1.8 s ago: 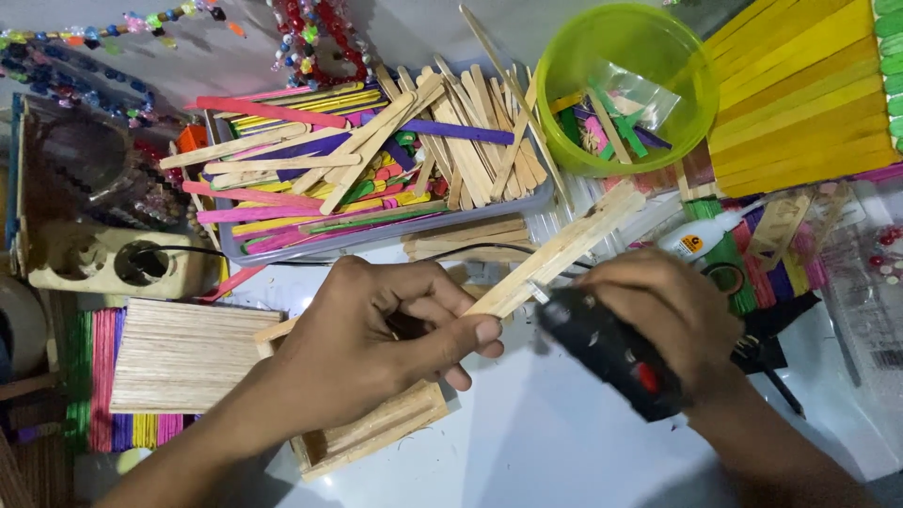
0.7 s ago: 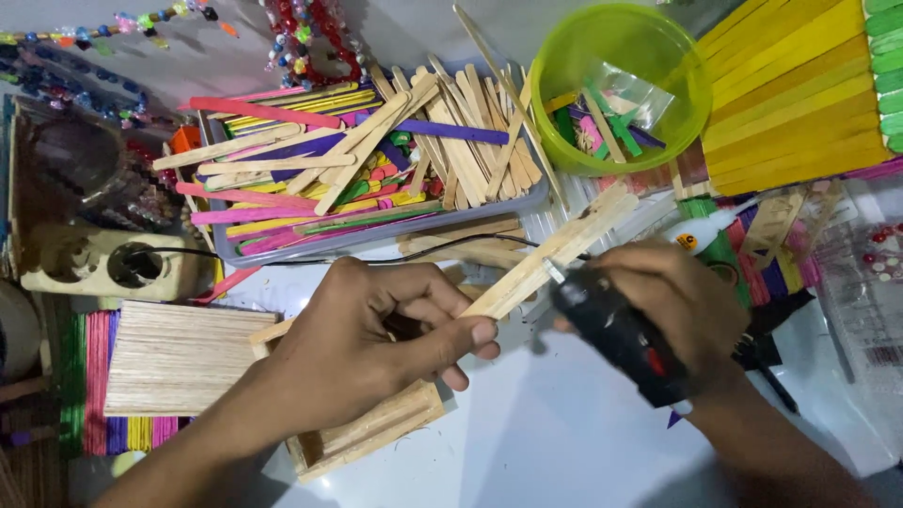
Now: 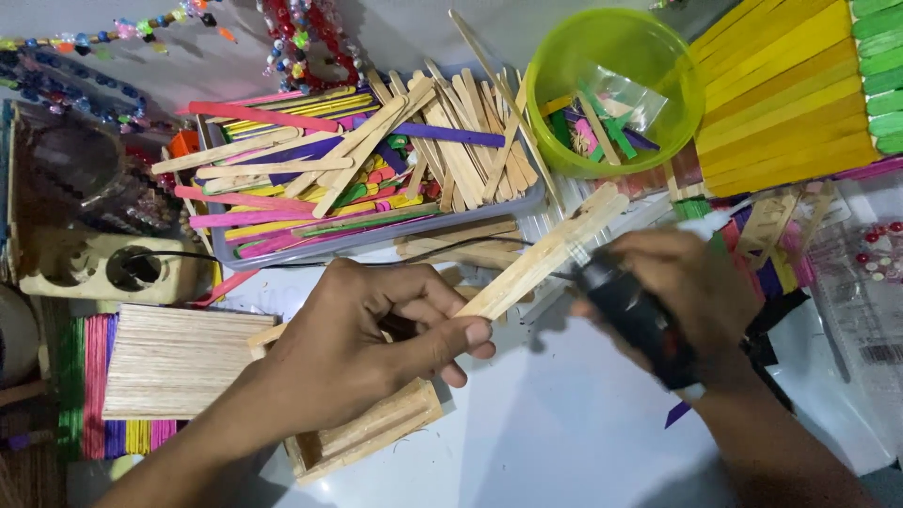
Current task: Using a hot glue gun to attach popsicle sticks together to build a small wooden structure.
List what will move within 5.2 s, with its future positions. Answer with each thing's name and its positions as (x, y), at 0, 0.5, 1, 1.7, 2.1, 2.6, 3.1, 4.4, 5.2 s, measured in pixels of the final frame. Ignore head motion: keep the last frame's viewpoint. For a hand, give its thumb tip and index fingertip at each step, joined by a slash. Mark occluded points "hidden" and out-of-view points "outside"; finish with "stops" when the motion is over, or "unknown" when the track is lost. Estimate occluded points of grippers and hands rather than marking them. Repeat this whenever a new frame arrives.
black hot glue gun: (635, 317) (644, 312) (643, 317) (635, 324) (612, 340) (588, 356) (586, 355) (627, 330) (631, 322)
right hand: (570, 303)/(616, 264) (569, 304)/(609, 271) (570, 303)/(606, 286) (566, 311)/(608, 278) (561, 307)/(586, 277) (570, 309)/(570, 294) (563, 307)/(564, 294) (576, 301)/(603, 269) (565, 309)/(604, 268)

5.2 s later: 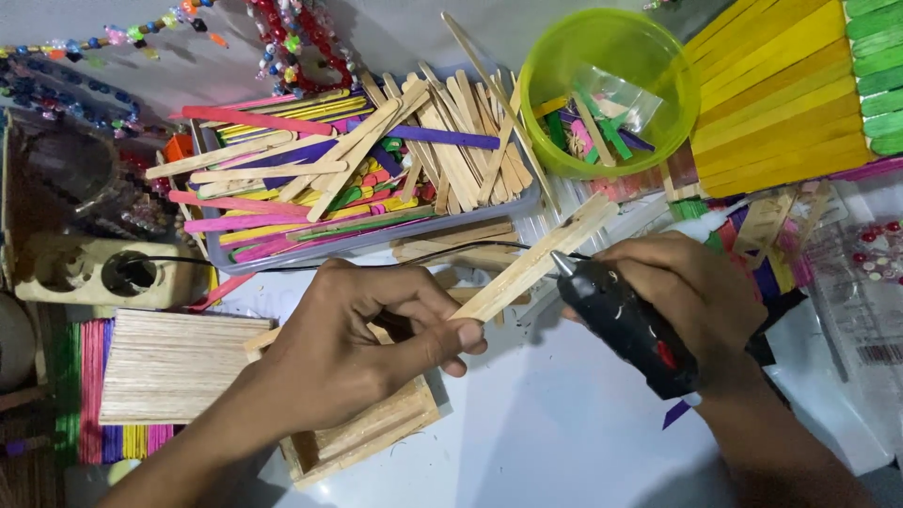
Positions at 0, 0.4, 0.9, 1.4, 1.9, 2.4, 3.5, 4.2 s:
black hot glue gun: (626, 325) (616, 331) (577, 360) (602, 346) (629, 324) (660, 293) (629, 321) (623, 323)
right hand: (560, 311)/(599, 270) (556, 312)/(592, 278) (546, 320)/(552, 302) (572, 302)/(582, 281) (573, 298)/(601, 269) (592, 276)/(638, 250) (578, 307)/(607, 267) (578, 300)/(604, 265)

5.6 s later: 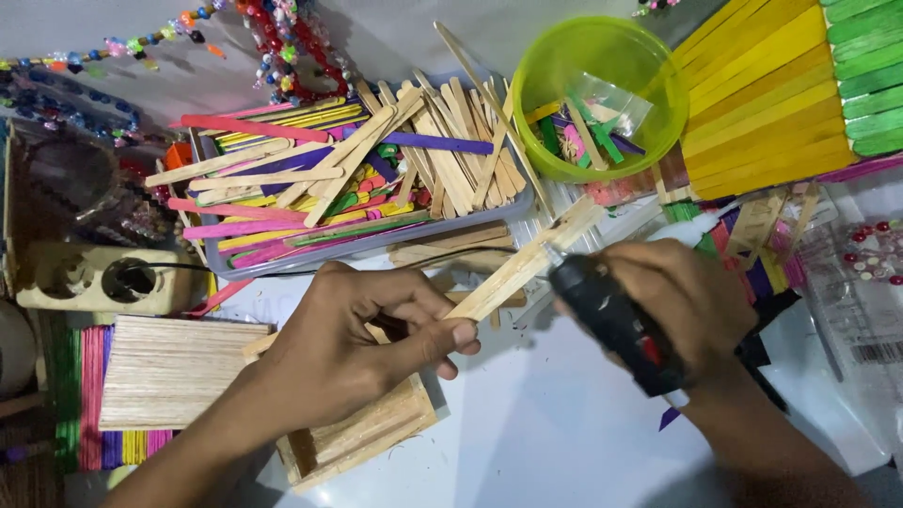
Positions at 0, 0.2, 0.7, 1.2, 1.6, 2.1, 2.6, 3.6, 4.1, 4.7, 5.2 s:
black hot glue gun: (617, 322) (628, 314) (628, 311) (619, 320) (616, 324) (599, 339) (695, 269) (689, 273) (634, 318) (603, 334) (623, 330)
glued plain popsicle stick strip: (522, 264) (522, 263) (522, 262) (520, 263) (519, 259) (515, 257) (520, 320) (495, 306) (464, 275) (480, 258) (501, 269)
left hand: (469, 337)/(469, 346) (471, 335)/(470, 346) (471, 331)/(467, 339) (470, 330)/(467, 340) (469, 333)/(465, 341) (464, 331)/(459, 340) (460, 365)/(445, 382) (438, 323)/(425, 340) (402, 276)/(414, 250) (480, 322)/(490, 311) (475, 327)/(477, 330)
right hand: (572, 286)/(597, 266) (582, 308)/(606, 268) (569, 295)/(610, 264) (567, 292)/(603, 265) (572, 289)/(598, 266) (563, 306)/(592, 276) (617, 279)/(608, 277) (603, 283)/(599, 295) (553, 320)/(561, 304) (526, 335)/(533, 324) (550, 335)/(550, 305)

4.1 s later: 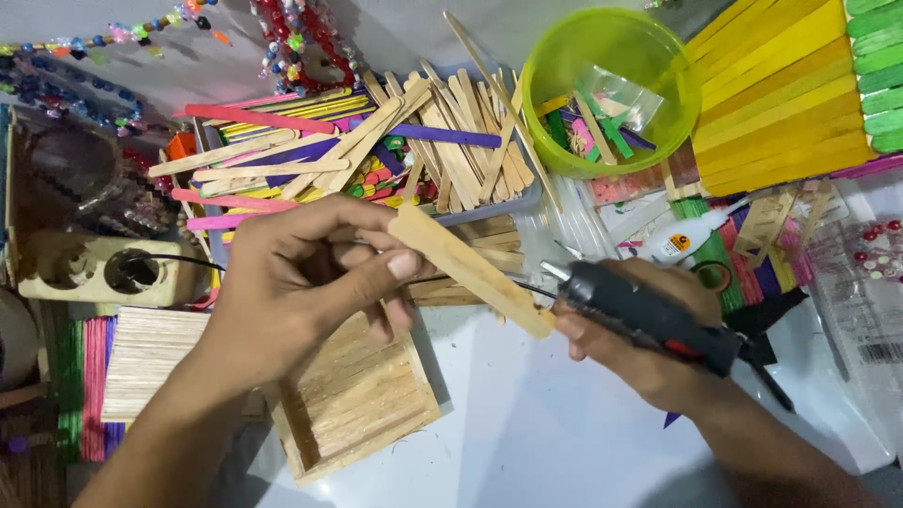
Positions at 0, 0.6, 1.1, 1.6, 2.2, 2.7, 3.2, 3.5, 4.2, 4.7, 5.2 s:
black hot glue gun: (642, 315) (611, 331) (631, 327) (673, 290) (678, 280) (673, 277) (600, 333) (590, 335) (578, 337) (655, 316) (728, 245)
glued plain popsicle stick strip: (471, 270) (487, 253) (509, 264) (526, 317) (533, 302) (525, 294) (494, 262) (497, 267) (486, 274) (497, 301) (545, 279)
left hand: (409, 270)/(422, 244) (487, 318)/(498, 307) (482, 323)/(484, 325) (472, 350)/(486, 350) (481, 348)/(495, 319) (493, 335)/(524, 264) (470, 303)/(492, 246) (479, 302)/(489, 253) (462, 310)/(493, 259) (472, 344)/(508, 265) (421, 385)/(464, 245)
right hand: (559, 316)/(568, 300) (533, 331)/(540, 320) (557, 331)/(557, 302) (586, 276)/(581, 301) (583, 278)/(584, 276) (584, 276)/(582, 280) (553, 319)/(573, 293) (541, 338)/(565, 297) (525, 337)/(553, 295) (573, 297)/(583, 275) (635, 245)/(641, 268)

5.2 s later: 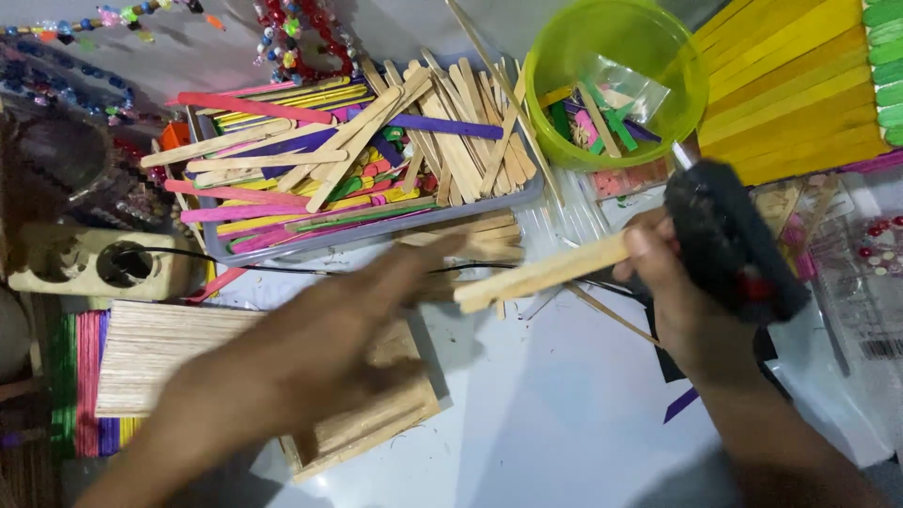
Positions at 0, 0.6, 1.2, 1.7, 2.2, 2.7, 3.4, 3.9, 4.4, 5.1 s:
black hot glue gun: (731, 240) (708, 254) (685, 261) (612, 330) (600, 315) (611, 319) (614, 309) (613, 311) (648, 292) (636, 301)
glued plain popsicle stick strip: (545, 274) (532, 287) (523, 303) (507, 260) (504, 273) (496, 256) (497, 256) (496, 259) (497, 262) (500, 267)
left hand: (418, 382)/(462, 240) (497, 342)/(520, 253) (496, 338)/(538, 274) (476, 305)/(505, 244) (477, 314)/(502, 268) (475, 303)/(499, 261) (475, 309)/(503, 254) (475, 310)/(505, 251) (474, 314)/(505, 257) (479, 320)/(507, 265)
right hand: (637, 239)/(642, 263) (618, 246)/(623, 269) (599, 256)/(592, 293) (558, 318)/(586, 286) (545, 317)/(588, 281) (565, 313)/(573, 281) (566, 320)/(578, 262) (565, 325)/(588, 267) (594, 308)/(616, 270) (587, 309)/(609, 261)

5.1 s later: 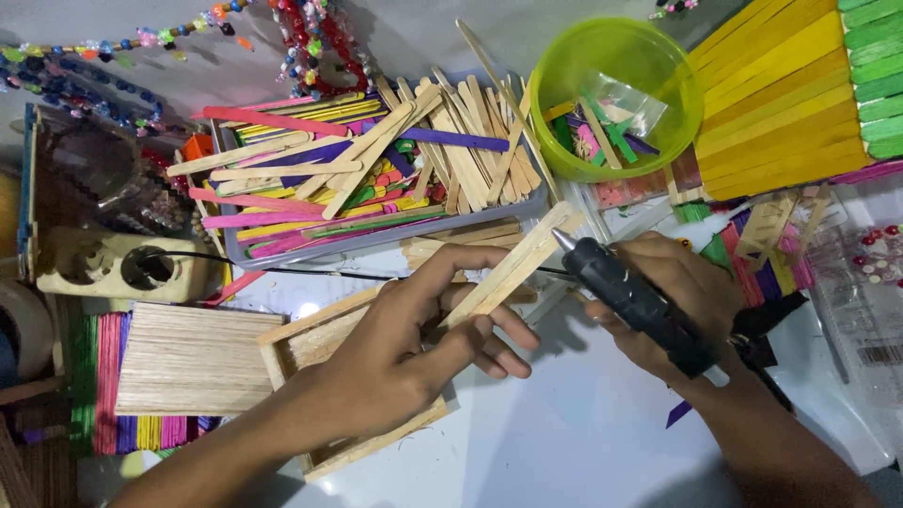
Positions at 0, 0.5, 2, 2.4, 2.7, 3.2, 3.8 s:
right hand: (593, 312)/(613, 267) (581, 303)/(618, 297) (592, 293)/(630, 257) (590, 300)/(625, 265) (581, 301)/(626, 301) (583, 304)/(636, 306) (569, 309)/(610, 290)

